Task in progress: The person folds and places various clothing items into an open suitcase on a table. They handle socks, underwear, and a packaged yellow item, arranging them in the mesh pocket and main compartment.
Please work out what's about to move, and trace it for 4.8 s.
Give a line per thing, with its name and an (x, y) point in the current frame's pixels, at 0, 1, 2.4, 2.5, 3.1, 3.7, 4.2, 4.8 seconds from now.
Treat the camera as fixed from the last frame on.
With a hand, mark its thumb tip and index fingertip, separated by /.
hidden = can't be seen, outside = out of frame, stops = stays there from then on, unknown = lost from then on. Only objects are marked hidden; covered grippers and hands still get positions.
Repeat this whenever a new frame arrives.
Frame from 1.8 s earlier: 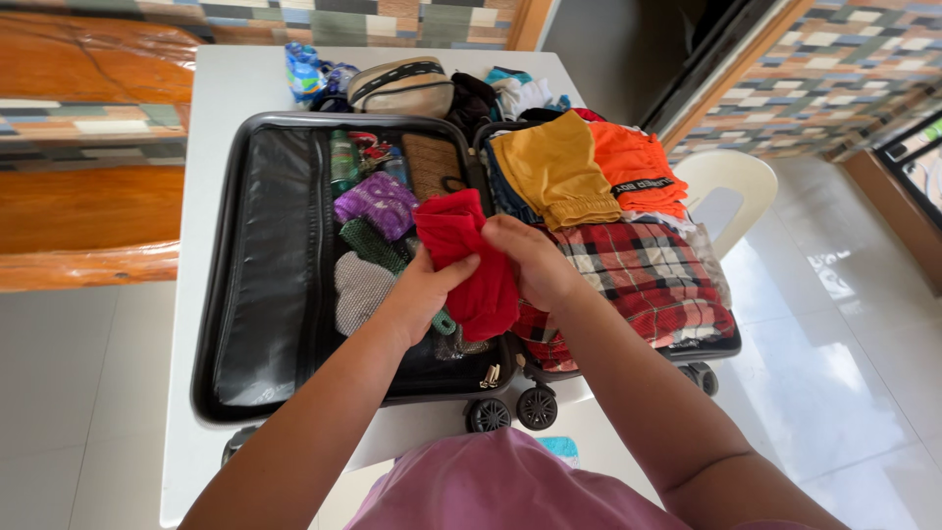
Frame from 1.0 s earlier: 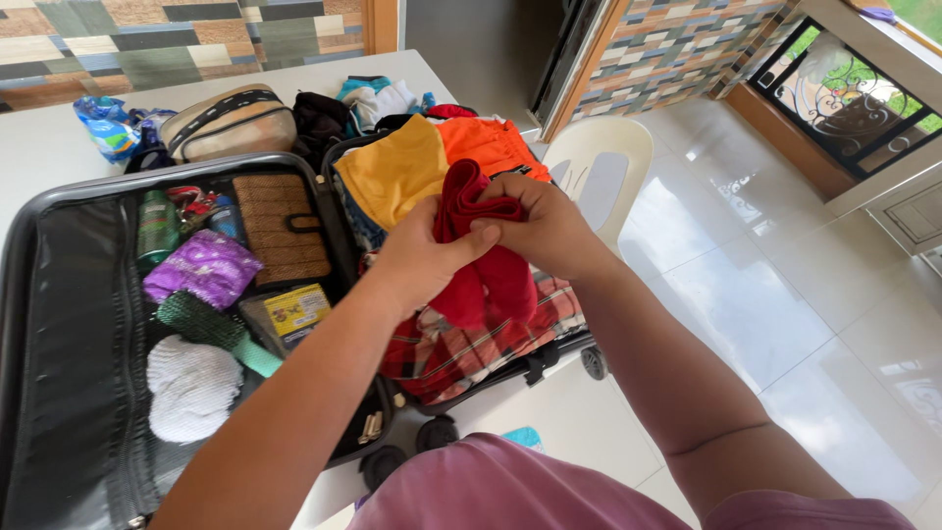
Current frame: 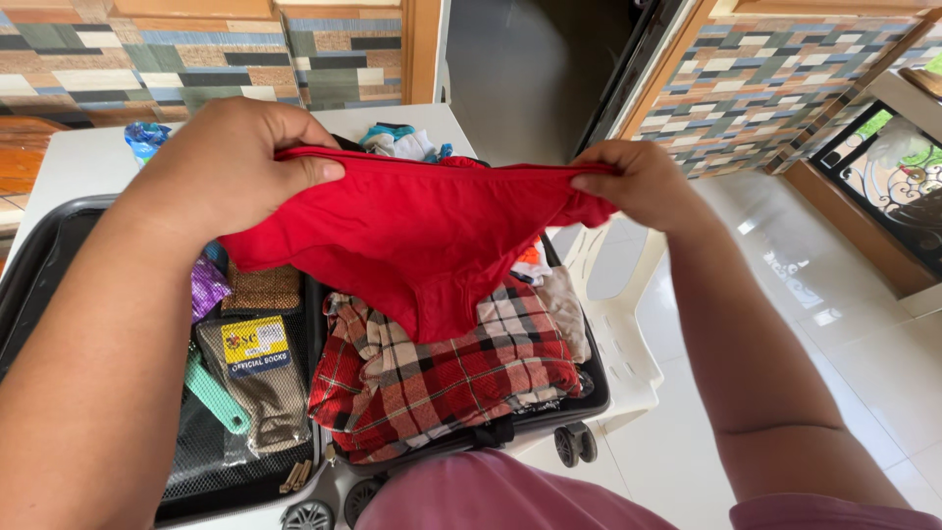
red underwear: (419, 233) (439, 297) (431, 273) (431, 274) (436, 270) (438, 296) stops
left hand: (334, 171)/(328, 155) (347, 394)/(351, 379) (388, 356)/(380, 341) (386, 354)/(380, 339) (371, 322)/(367, 324) (377, 362)/(369, 360) (394, 370)/(402, 362) (393, 360)/(393, 355)
right hand: (577, 183)/(573, 169) (570, 355)/(568, 342) (521, 330)/(514, 312) (522, 326)/(512, 312) (526, 297)/(523, 300) (536, 329)/(536, 330) (521, 344)/(511, 337) (513, 332)/(507, 327)

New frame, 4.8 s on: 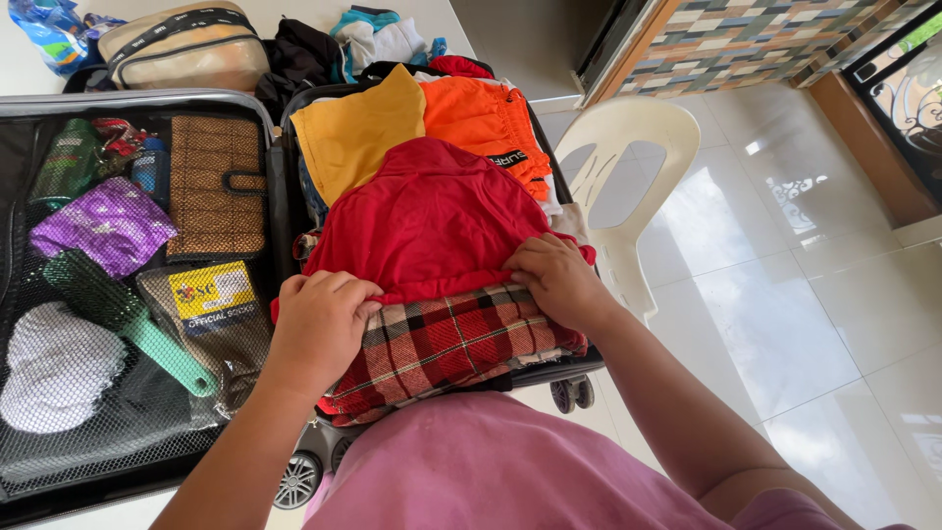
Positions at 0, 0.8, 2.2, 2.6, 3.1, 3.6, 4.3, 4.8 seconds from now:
red underwear: (433, 225) (430, 248) (429, 235) (430, 231) (439, 251) (437, 252) stops
left hand: (377, 303)/(377, 297) (384, 316)/(391, 309) (380, 288)/(389, 282) (387, 282)/(384, 272) (383, 285)/(378, 291) (388, 307)/(390, 292) (382, 283)/(379, 284) (388, 291)/(390, 280)
right hand: (516, 275)/(509, 269) (518, 290)/(515, 283) (502, 271)/(490, 266) (499, 285)/(494, 263) (506, 267)/(506, 265) (509, 291)/(496, 273) (498, 262)/(496, 256) (488, 286)/(479, 262)

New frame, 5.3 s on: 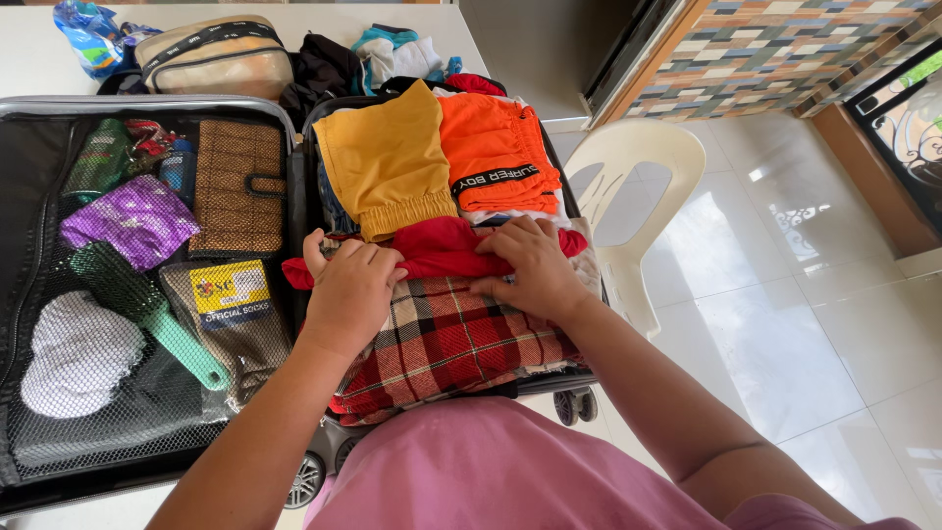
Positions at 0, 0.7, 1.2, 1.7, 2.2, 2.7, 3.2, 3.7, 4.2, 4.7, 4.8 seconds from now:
red underwear: (439, 249) (443, 277) (445, 301) (438, 298) (437, 298) (443, 281) (464, 266) (452, 253) (449, 236) (412, 217) (406, 210)
left hand: (397, 268)/(395, 265) (391, 245)/(380, 263) (406, 280)/(379, 285) (408, 281)/(390, 280) (373, 315)/(372, 276) (414, 263)/(393, 226) (473, 304)/(469, 264) (386, 226)/(390, 200) (440, 260)/(447, 254) (424, 229)/(427, 214) (425, 227)/(421, 210)
right hand: (480, 288)/(487, 257) (526, 243)/(505, 230) (566, 306)/(536, 289) (471, 290)/(485, 287) (479, 288)/(498, 279) (465, 271)/(470, 272) (478, 233)/(456, 240) (487, 242)/(479, 221) (473, 246)/(470, 202) (454, 252)/(440, 230) (450, 261)/(441, 242)

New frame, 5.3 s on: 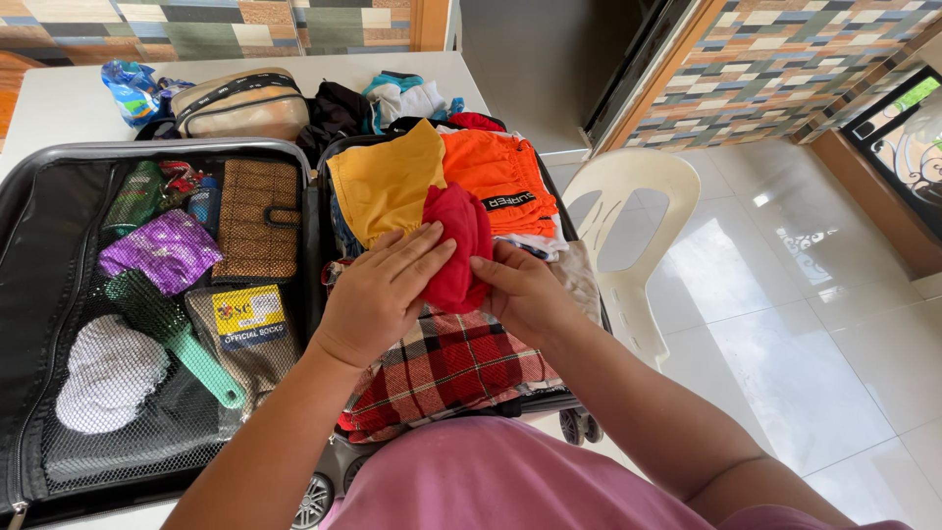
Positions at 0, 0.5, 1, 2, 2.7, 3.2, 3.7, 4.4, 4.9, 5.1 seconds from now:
red underwear: (456, 247) (433, 249) (428, 251) (451, 256) (464, 260) (455, 264) (449, 267) (459, 263) (437, 262) (429, 258)
left hand: (420, 287)/(450, 238) (424, 252)/(410, 217) (398, 224)/(422, 224) (385, 244)/(449, 225) (429, 257)/(417, 253) (400, 243)/(429, 231) (421, 252)/(438, 248) (443, 277)/(430, 271) (387, 244)/(403, 234) (377, 248)/(389, 230)
right hand: (482, 255)/(464, 249) (458, 281)/(455, 256) (462, 247)/(479, 247) (507, 229)/(481, 220) (519, 215)/(507, 214) (518, 215)/(492, 213) (485, 244)/(487, 220) (521, 246)/(500, 231) (465, 282)/(463, 255) (478, 251)/(479, 238)

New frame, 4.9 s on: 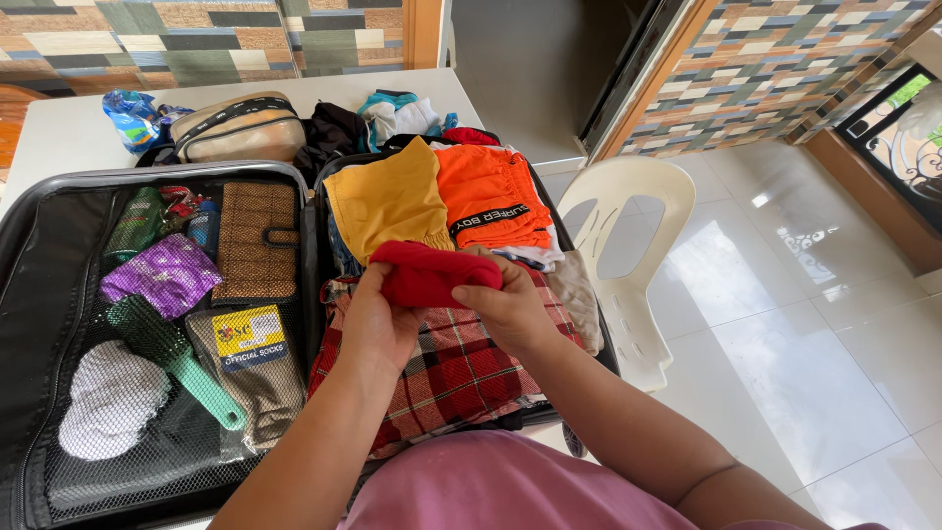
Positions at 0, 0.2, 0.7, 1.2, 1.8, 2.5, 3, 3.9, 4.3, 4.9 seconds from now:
red underwear: (433, 275) (425, 272) (457, 274) (424, 285) (465, 281) (417, 267) (444, 280) (447, 281) (439, 290) (434, 289)
left hand: (383, 259)/(398, 249) (373, 264)/(384, 246) (426, 291)/(430, 266) (374, 264)/(382, 254) (460, 310)/(454, 315) (363, 252)/(380, 258) (422, 282)/(408, 288) (408, 282)/(416, 289) (386, 270)/(405, 263) (422, 279)/(418, 291)
right hand: (461, 294)/(458, 267) (473, 263)/(474, 250) (521, 245)/(494, 235) (439, 323)/(445, 306) (482, 270)/(473, 245) (468, 278)/(479, 240) (512, 242)/(477, 242) (490, 259)/(478, 245) (499, 264)/(461, 248) (473, 268)/(463, 266)

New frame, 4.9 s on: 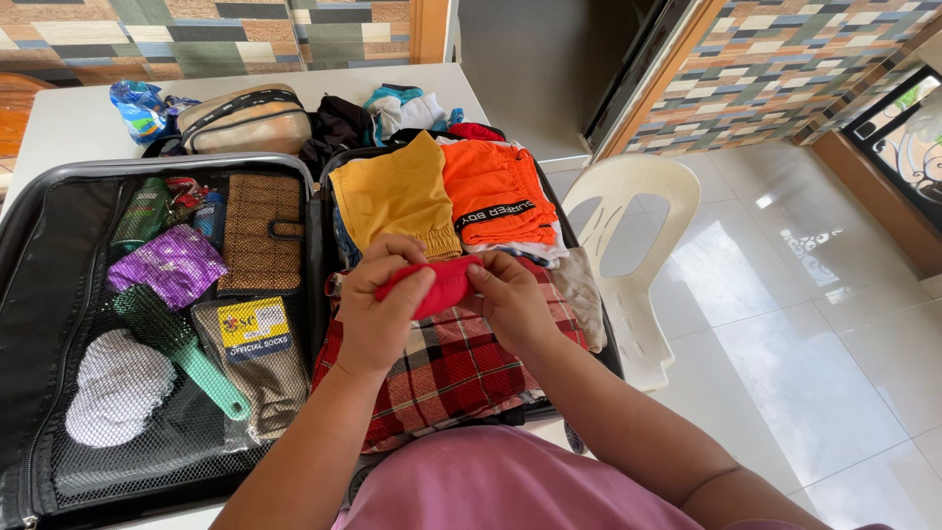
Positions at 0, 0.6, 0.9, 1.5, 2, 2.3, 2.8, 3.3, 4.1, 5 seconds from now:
red underwear: (439, 284) (435, 289) (454, 291) (427, 297) (411, 287) (387, 296) (238, 366) (98, 397) (164, 320) (191, 342)
metal zipper pull: (29, 523) (29, 523) (29, 523) (29, 523) (29, 523) (29, 523) (29, 523) (29, 523) (25, 513) (84, 231)
left hand: (428, 274)/(423, 286) (380, 258)/(407, 262) (405, 257)/(415, 257) (380, 262)/(384, 256) (354, 280)/(368, 267) (350, 316)/(365, 332) (175, 331)/(219, 337) (11, 369)/(40, 370) (54, 507)/(41, 511) (96, 237)/(89, 239)
right hand: (477, 264)/(468, 262) (499, 254)/(476, 244) (516, 246)/(501, 238) (445, 335)/(457, 292) (464, 262)/(469, 243) (425, 264)/(406, 251) (273, 306)/(283, 336) (132, 402)/(136, 375) (174, 335)/(173, 326) (195, 350)/(209, 340)

